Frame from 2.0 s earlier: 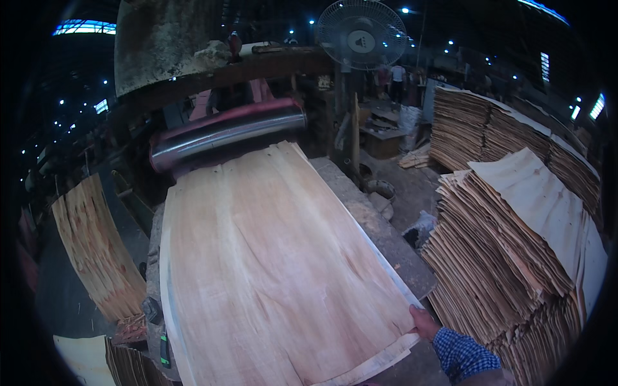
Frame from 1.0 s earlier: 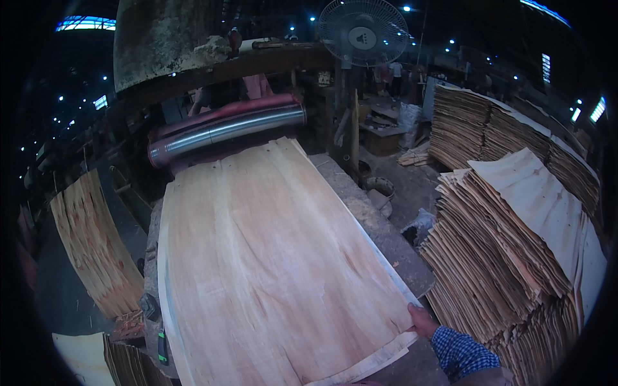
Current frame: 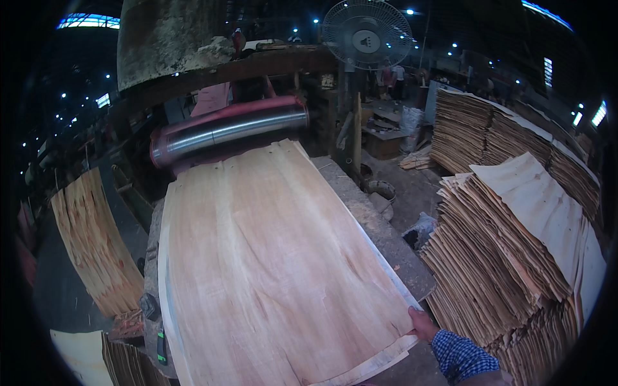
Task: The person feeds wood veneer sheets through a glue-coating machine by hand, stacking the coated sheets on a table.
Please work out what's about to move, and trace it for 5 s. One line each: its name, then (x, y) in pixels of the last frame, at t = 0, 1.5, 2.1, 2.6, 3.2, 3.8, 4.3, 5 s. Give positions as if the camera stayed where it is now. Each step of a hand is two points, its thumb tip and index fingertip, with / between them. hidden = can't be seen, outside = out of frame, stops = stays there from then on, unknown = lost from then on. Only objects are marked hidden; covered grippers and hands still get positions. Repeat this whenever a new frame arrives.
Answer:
plain pinkish veneer sheet: (271, 250) (271, 250) (271, 250) (270, 250) (257, 269) (292, 277) (259, 299) (170, 275)
left hand: outside outside outside outside outside outside/(251, 385) (249, 385)/(255, 383) (240, 378)/(246, 373)
right hand: (410, 308)/(404, 313) (409, 308)/(404, 313) (410, 308)/(404, 313) (410, 308)/(403, 313) (410, 306)/(403, 310) (409, 312)/(413, 301) (337, 380)/(330, 356) (327, 351)/(310, 331)

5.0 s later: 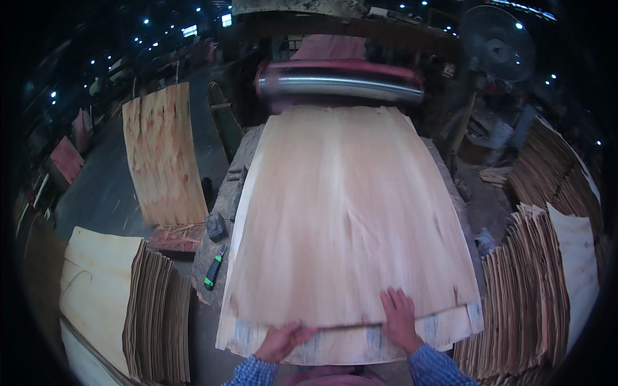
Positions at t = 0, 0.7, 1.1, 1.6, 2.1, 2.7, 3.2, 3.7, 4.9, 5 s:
plain pinkish veneer sheet: (350, 203) (358, 146) (335, 145) (335, 145) hidden hidden hidden hidden hidden hidden
veneer sheet with long blue-grey stripes: (352, 343) (331, 256) (333, 244) (329, 261) (317, 269) (338, 219) (342, 170) (341, 144) hidden hidden
pale veneer sheet with short blue streaks: hidden hidden hidden hidden hidden (324, 352) (327, 286) (326, 262) (376, 225) (377, 215)
left hand: (297, 325)/(301, 320) (238, 321)/(235, 319) (234, 301)/(229, 300) (223, 320)/(218, 309) (206, 327)/(214, 321) (215, 306)/(220, 299) (231, 321)/(231, 319) (226, 310)/(225, 312) (272, 316)/(279, 312) (273, 307)/(279, 303)
right hand: (388, 320)/(384, 296) (366, 215)/(370, 202) (383, 316)/(386, 299) (384, 344)/(388, 328) (363, 363)/(367, 340) (376, 332)/(373, 309) (374, 227)/(369, 207) (372, 281)/(373, 266) (409, 323)/(406, 298) (409, 315)/(405, 289)

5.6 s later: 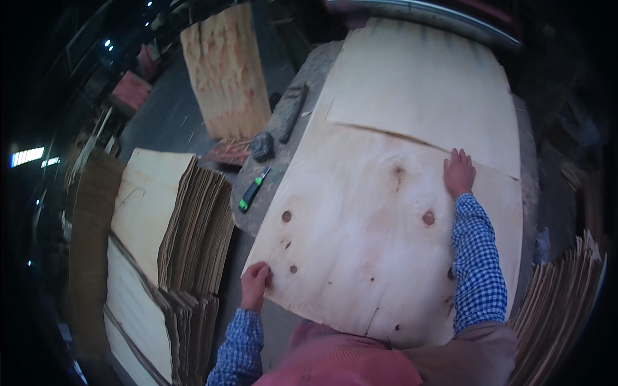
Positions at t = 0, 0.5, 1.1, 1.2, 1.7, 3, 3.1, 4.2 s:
pale veneer sheet with short blue streaks: (430, 82) (335, 118) (335, 118) (335, 118) hidden hidden hidden hidden
pale veneer sheet with dark knots: (372, 212) (371, 206) (349, 237) (362, 226) (427, 129) (422, 76) (422, 76) hidden
pale veneer sheet with dark knots: hidden hidden (301, 315) (301, 315) (301, 315) (377, 249) (375, 251) (414, 142)
left hand: (267, 268)/(268, 266) (265, 241)/(263, 241) (236, 238)/(245, 231) (230, 254)/(239, 245) (263, 287)/(271, 293) (262, 281)/(277, 274) (265, 283)/(276, 276) (284, 292)/(289, 282)
right hand: (449, 164)/(456, 150) (420, 283)/(429, 266) (406, 338)/(419, 316) (401, 354)/(411, 328) (445, 249)/(448, 217) (379, 346)/(401, 319) (377, 345)/(398, 318) (400, 264)/(407, 243)

